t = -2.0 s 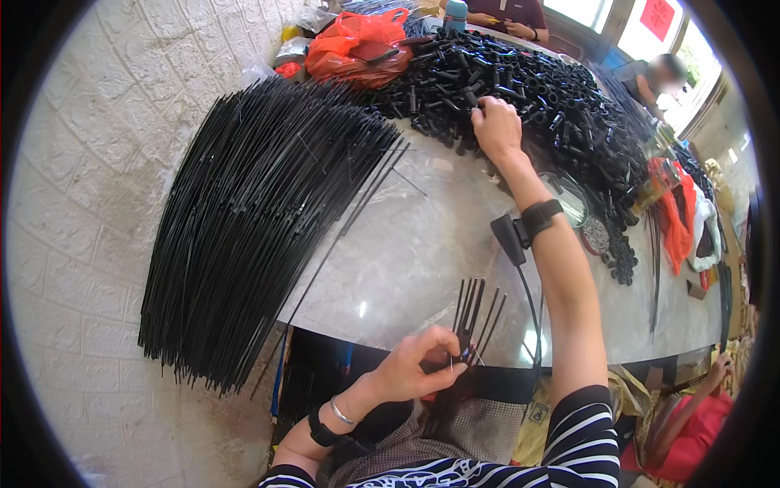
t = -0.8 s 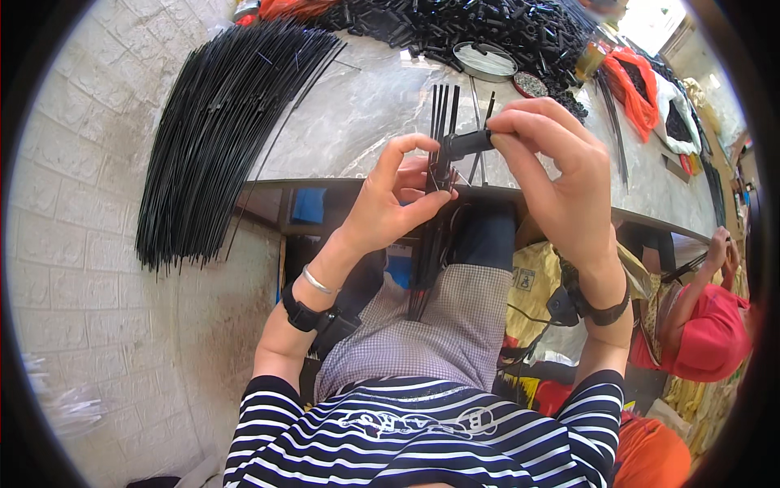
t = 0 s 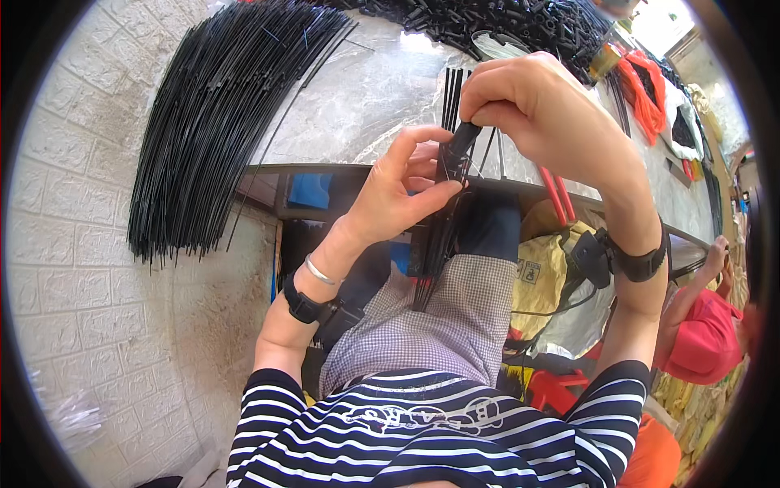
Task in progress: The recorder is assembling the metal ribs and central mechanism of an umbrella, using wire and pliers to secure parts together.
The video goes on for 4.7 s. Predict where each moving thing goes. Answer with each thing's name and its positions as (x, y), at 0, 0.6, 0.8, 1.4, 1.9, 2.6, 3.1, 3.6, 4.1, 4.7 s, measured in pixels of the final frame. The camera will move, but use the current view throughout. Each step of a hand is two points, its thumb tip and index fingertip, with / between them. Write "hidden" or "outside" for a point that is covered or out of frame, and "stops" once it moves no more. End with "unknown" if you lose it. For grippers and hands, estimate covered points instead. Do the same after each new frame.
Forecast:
bundle of black umbrella ribs: (441, 201) (439, 203) (437, 204) (458, 207) (457, 206) (459, 204) (465, 207) (464, 209) (461, 208) (456, 212)
black plastic umbrella runner: (459, 145) (455, 145) (451, 139) (470, 137) (459, 133) (457, 135) (463, 137) (460, 141) (453, 139) (442, 140)
thin silver wire: (457, 172) (455, 168) (454, 167) (477, 159) (473, 161) (468, 164) (474, 169) (471, 171) (462, 174) (452, 173)
left hand: (452, 188)/(447, 137) (443, 188)/(440, 152) (442, 185)/(438, 149) (448, 180)/(458, 137) (458, 166)/(454, 130) (456, 169)/(465, 140) (463, 174)/(469, 147) (459, 174)/(467, 148) (452, 176)/(459, 147) (440, 176)/(453, 149)
right hand: (488, 110)/(481, 107) (473, 121)/(460, 108) (520, 130)/(529, 69) (459, 193)/(466, 170) (453, 192)/(468, 184) (467, 190)/(468, 180) (475, 186)/(475, 176) (475, 191)/(474, 181) (470, 193)/(471, 186) (464, 191)/(465, 184)

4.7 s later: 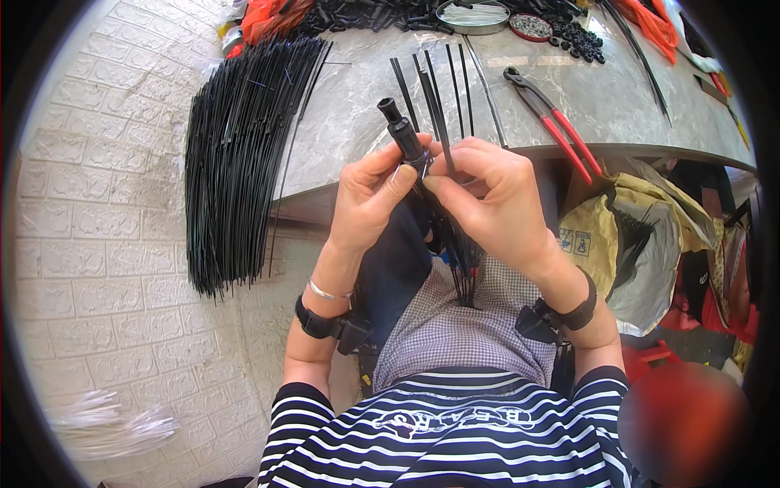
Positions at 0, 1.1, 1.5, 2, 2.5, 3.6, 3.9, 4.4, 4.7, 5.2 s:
bundle of black umbrella ribs: (441, 201) (449, 205) (444, 207) (437, 208) (456, 203) (411, 207) (406, 208) (398, 219) (397, 218) (391, 222)
black plastic umbrella runner: (403, 134) (407, 131) (397, 141) (401, 156) (423, 139) (401, 135) (394, 137) (381, 143) (380, 143) (368, 146)
thin silver wire: (425, 163) (417, 166) (420, 171) (420, 185) hidden (420, 157) (412, 158) (401, 159) (400, 161) (392, 170)
left hand: (414, 171)/(425, 138) (426, 172)/(423, 131) (416, 182)/(418, 145) (420, 201)/(421, 159) (428, 176)/(411, 126) (411, 177)/(418, 138) (402, 177)/(409, 139) (378, 182)/(395, 146) (382, 178)/(392, 147) (374, 178)/(379, 146)
right hand: (440, 179)/(441, 171) (434, 176)/(455, 160) (437, 184)/(439, 169) (430, 189)/(469, 93) (449, 186)/(446, 169) (437, 185)/(446, 177) (419, 185)/(439, 173) (406, 184)/(424, 171) (407, 188)/(420, 175) (402, 197)/(400, 180)

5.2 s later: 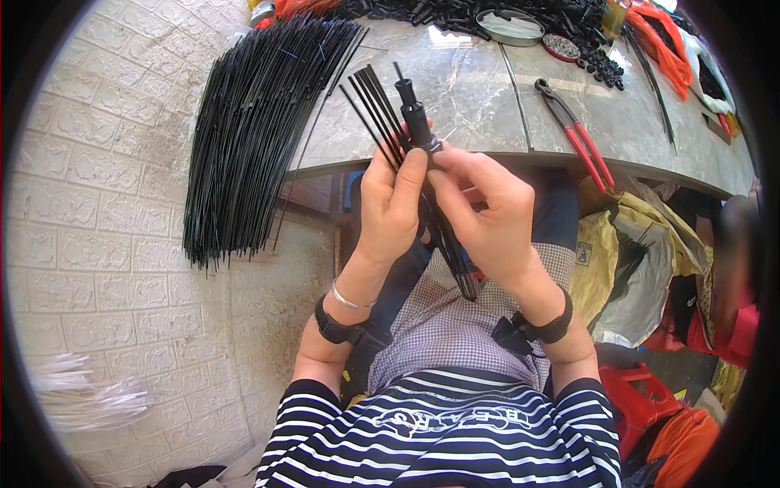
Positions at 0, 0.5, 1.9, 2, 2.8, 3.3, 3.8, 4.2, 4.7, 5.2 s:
bundle of black umbrella ribs: (427, 199) (427, 202) (420, 208) (422, 205) (440, 203) (440, 203) (438, 192) (446, 185) (450, 179) (446, 175)
black plastic umbrella runner: (416, 121) (418, 126) (409, 130) (408, 130) (438, 127) (443, 129) (444, 127) (454, 119) (464, 118) (454, 118)
thin silver wire: (435, 148) (435, 152) (434, 153) (441, 151) (469, 158) (470, 159) (470, 155) (478, 147) (487, 145) (477, 148)
left hand: (416, 153)/(422, 125) (414, 156)/(423, 129) (430, 168)/(423, 133) (416, 163)/(425, 136) (442, 163)/(455, 135) (444, 160)/(456, 137) (444, 159)/(454, 134) (457, 152)/(465, 128) (462, 145)/(476, 127) (447, 146)/(476, 134)
right hand: (442, 174)/(443, 158) (443, 167)/(447, 159) (437, 161)/(462, 154) (437, 162)/(449, 156) (470, 176)/(468, 163) (468, 177)/(469, 164) (468, 172)/(471, 158) (476, 162)/(474, 151) (484, 156)/(482, 150) (479, 157)/(475, 150)

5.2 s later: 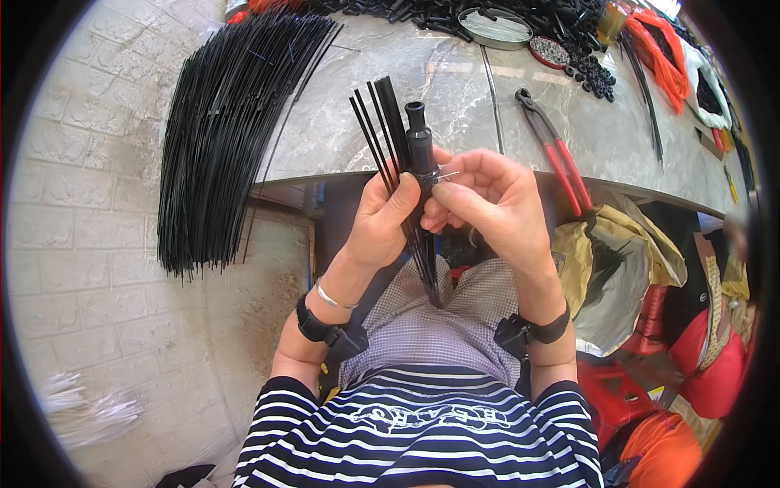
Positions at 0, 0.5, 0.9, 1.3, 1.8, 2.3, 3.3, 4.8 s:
bundle of black umbrella ribs: (408, 205) (415, 205) (414, 207) (412, 211) (411, 211) (411, 222) (305, 229) (385, 178)
black plastic umbrella runner: (420, 143) (425, 145) (426, 147) (422, 153) (424, 147) (433, 173) hidden (396, 132)
red-handled pliers: (555, 148) (555, 148) (555, 148) (555, 148) (555, 148) (555, 148) (555, 148) (486, 193)
thin silver wire: (444, 176) (447, 177) (449, 182) (445, 189) (442, 183) (449, 209) hidden (412, 166)
left hand: (410, 177)/(444, 157) (415, 177)/(446, 152) (412, 182)/(439, 142) (404, 187)/(443, 144) (415, 183)/(435, 138) (423, 213)/(420, 167) (185, 193)/(196, 193) (380, 142)/(422, 165)
right hand: (444, 187)/(441, 176) (443, 188)/(440, 177) (450, 192)/(446, 175) (444, 191)/(445, 177) (449, 192)/(457, 171) (475, 209)/(457, 209) (475, 273)/(471, 231) (511, 224)/(500, 179)

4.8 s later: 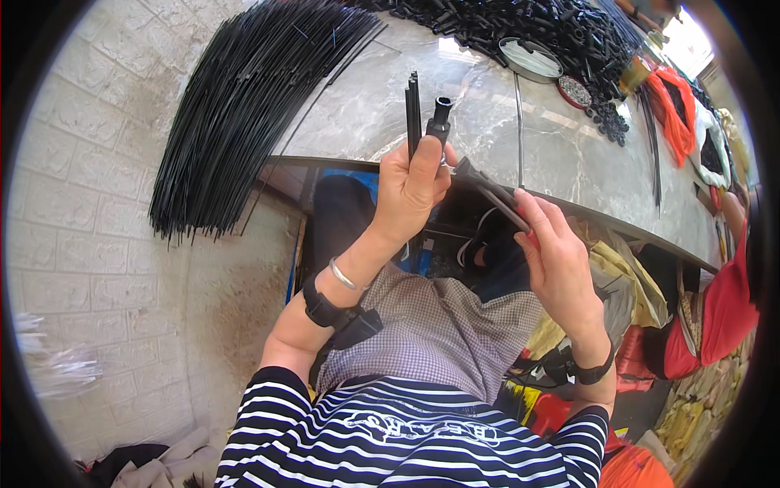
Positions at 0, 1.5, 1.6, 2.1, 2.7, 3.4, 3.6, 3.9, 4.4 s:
bundle of black umbrella ribs: (417, 171) (392, 187) (386, 190) (422, 191) (421, 190) (419, 186) (424, 190) (426, 191) (431, 196)
black plastic umbrella runner: (438, 129) (387, 163) (385, 159) (444, 160) (444, 159) (441, 158) (447, 163) (450, 163) (458, 168)
red-handled pliers: (506, 205) (483, 239) (481, 238) (487, 251) (484, 247) (477, 264) (476, 258) (478, 252) (486, 251)
left hand: (425, 134)/(451, 167) (405, 165)/(413, 169) (407, 166)/(411, 168) (426, 173)/(463, 183) (423, 170)/(463, 186) (400, 159)/(464, 202) (410, 163)/(463, 201) (423, 164)/(463, 201) (439, 171)/(467, 200)
right hand: (522, 239)/(520, 194) (490, 269)/(497, 246) (488, 273)/(493, 254) (496, 299)/(497, 261) (491, 302)/(492, 268) (497, 293)/(472, 304) (495, 289)/(474, 283) (492, 289)/(480, 271) (491, 283)/(491, 279)

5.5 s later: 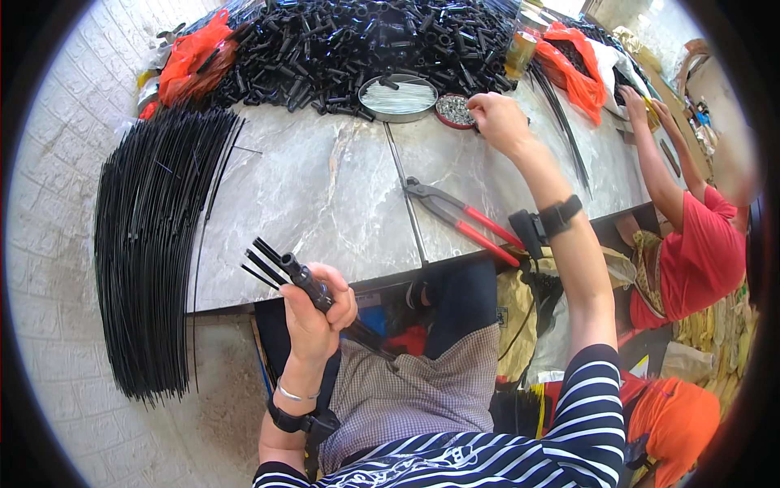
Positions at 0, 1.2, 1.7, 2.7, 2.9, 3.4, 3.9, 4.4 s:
bundle of black umbrella ribs: (319, 305) (316, 334) (311, 368) (329, 355) (330, 355) (327, 333) (320, 319) (312, 315)
black plastic umbrella runner: (306, 279) (312, 301) (298, 331) (320, 314) (320, 315) (320, 294) (321, 292) (314, 283)
small silver metal cap: hidden hidden (326, 342) (342, 321) (341, 323) (343, 308) (339, 308) (331, 304)
left hand: (275, 291)/(341, 288) (291, 328)/(341, 262) (283, 358)/(321, 294) (311, 336)/(342, 283) (319, 336)/(344, 290) (309, 312)/(352, 274) (302, 310)/(350, 264) (295, 300)/(345, 293)
right hand: (474, 112)/(470, 107) (368, 304)/(361, 296) (336, 344)/(325, 340) (355, 326)/(342, 323) (354, 330)/(345, 326) (353, 311)/(351, 300) (356, 306)/(364, 283) (469, 250)/(464, 231)

